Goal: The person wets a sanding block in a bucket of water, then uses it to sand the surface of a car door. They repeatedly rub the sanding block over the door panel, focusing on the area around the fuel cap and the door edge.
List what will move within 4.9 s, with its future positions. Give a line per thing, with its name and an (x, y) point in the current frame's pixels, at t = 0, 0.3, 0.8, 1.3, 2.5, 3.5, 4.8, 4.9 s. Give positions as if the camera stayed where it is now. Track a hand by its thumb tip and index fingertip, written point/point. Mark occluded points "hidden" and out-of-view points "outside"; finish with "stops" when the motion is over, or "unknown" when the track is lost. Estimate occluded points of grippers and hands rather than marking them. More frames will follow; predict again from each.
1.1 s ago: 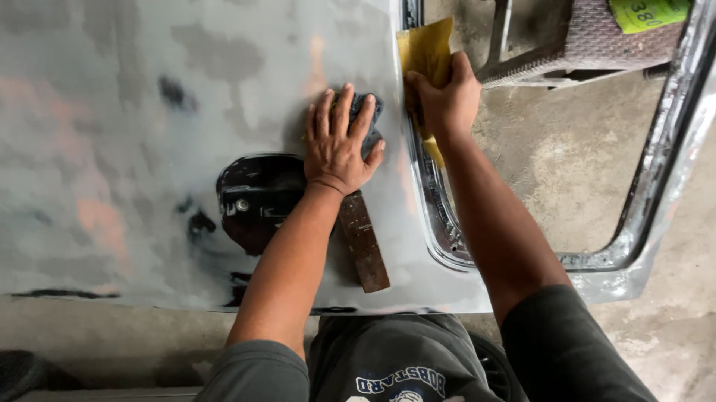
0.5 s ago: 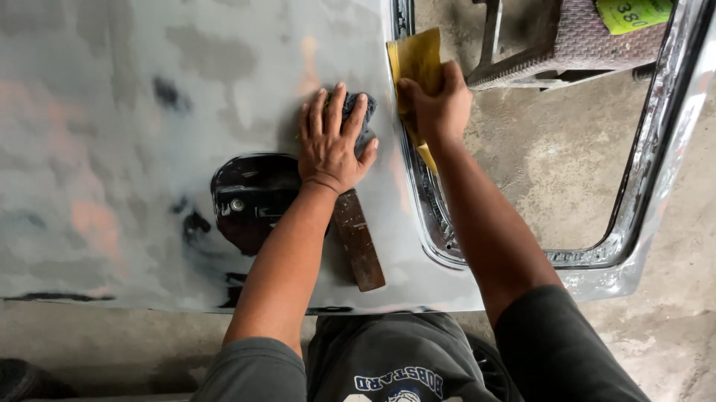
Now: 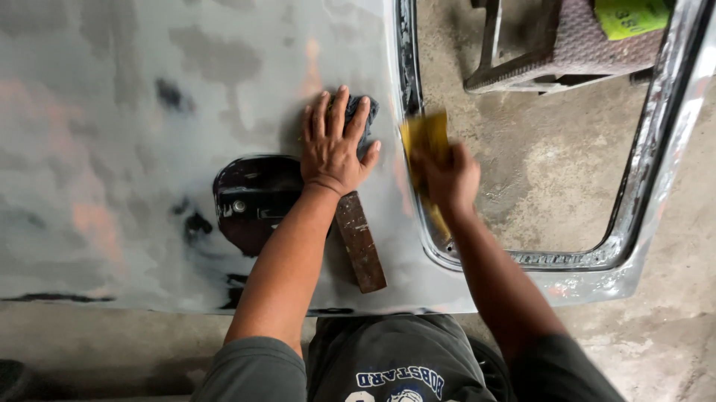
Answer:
yellow sandpaper sheet: (427, 168) (415, 125) (417, 136) (433, 217) (435, 249) (406, 221) (403, 239) (417, 271)
dark gray and yellow rag: (356, 119) (354, 121) (353, 121) (355, 123) hidden (352, 200) (353, 209) (352, 207)
left hand: (374, 142)/(364, 98) (373, 144)/(363, 101) (373, 143)/(362, 100) (373, 145)/(362, 102) (418, 169)/(423, 131) (365, 219)/(357, 184) (362, 228)/(357, 193) (362, 227)/(356, 192)
right hand: (414, 155)/(444, 165) (402, 109)/(431, 116) (407, 123)/(433, 132) (422, 203)/(448, 208) (430, 233)/(457, 243) (395, 218)/(418, 216) (397, 227)/(420, 231) (407, 265)/(430, 263)

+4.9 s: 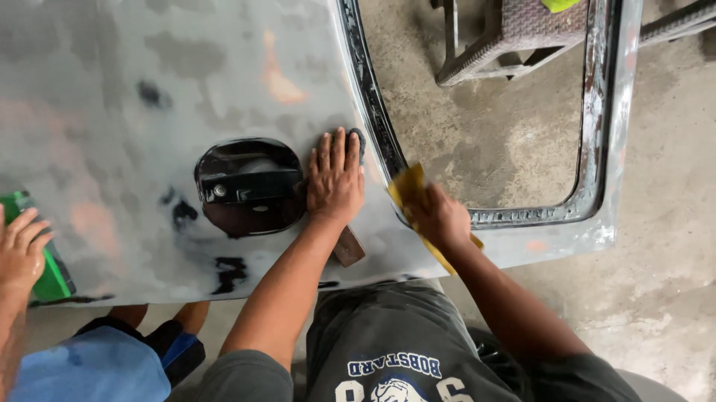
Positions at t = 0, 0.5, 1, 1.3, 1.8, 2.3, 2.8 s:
yellow sandpaper sheet: (418, 210) (397, 169) (392, 149) (416, 210) (468, 242) (354, 222) (404, 244)
dark gray and yellow rag: (350, 150) (349, 151) (352, 149) (351, 156) (332, 188) (314, 217) (364, 244)
brown rectangular sanding block: (347, 245) (347, 245) (347, 245) (347, 245) (347, 245) (359, 212) (373, 173)
left hand: (362, 170)/(352, 134) (360, 171)/(352, 136) (360, 169)/(353, 134) (360, 175)/(353, 140) (413, 248)/(421, 227) (315, 212)/(303, 198) (367, 233)/(373, 213)
right hand: (408, 205)/(429, 201) (389, 157)/(411, 157) (380, 142)/(403, 140) (408, 204)/(428, 200) (460, 228)/(476, 226) (354, 217)/(375, 200) (409, 233)/(403, 223)

